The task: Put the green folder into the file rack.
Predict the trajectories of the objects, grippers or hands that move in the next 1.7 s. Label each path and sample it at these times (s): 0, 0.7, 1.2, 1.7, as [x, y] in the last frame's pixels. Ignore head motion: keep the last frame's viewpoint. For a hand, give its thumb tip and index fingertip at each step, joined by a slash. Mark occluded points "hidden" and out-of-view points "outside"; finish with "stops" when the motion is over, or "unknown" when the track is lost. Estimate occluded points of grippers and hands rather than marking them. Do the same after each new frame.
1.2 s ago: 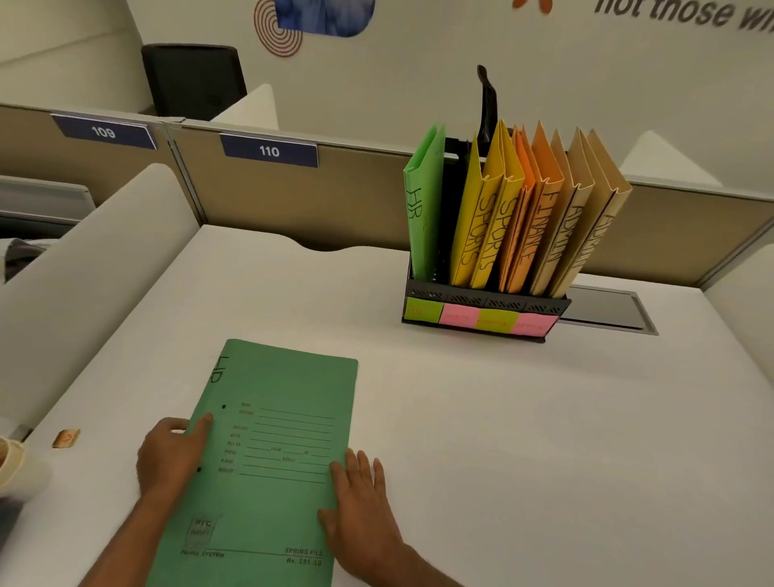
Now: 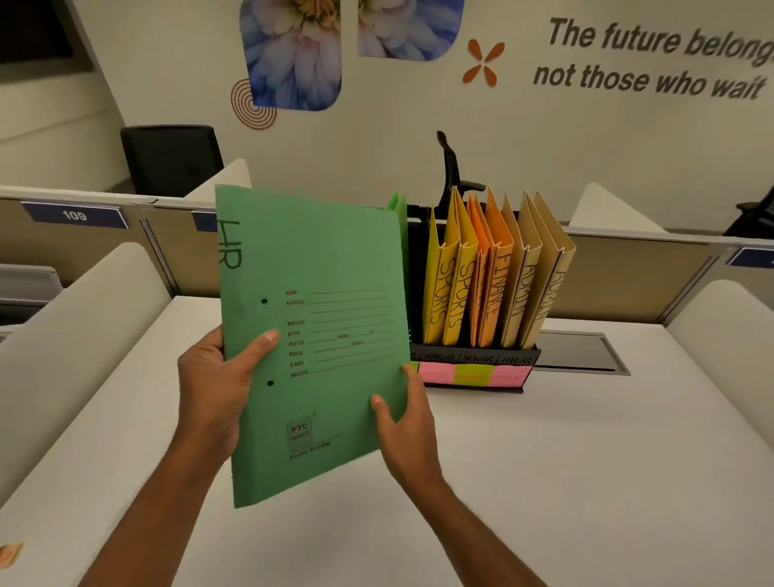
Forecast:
green HR folder: [314, 333] [352, 212] [372, 216] [396, 248]
left hand: [274, 334]/[267, 318] [342, 238]/[346, 229] [386, 277]/[386, 279] [391, 307]/[395, 298]
right hand: [376, 397]/[404, 363] [376, 299]/[388, 291] [400, 275]/[401, 276] [402, 278]/[399, 279]

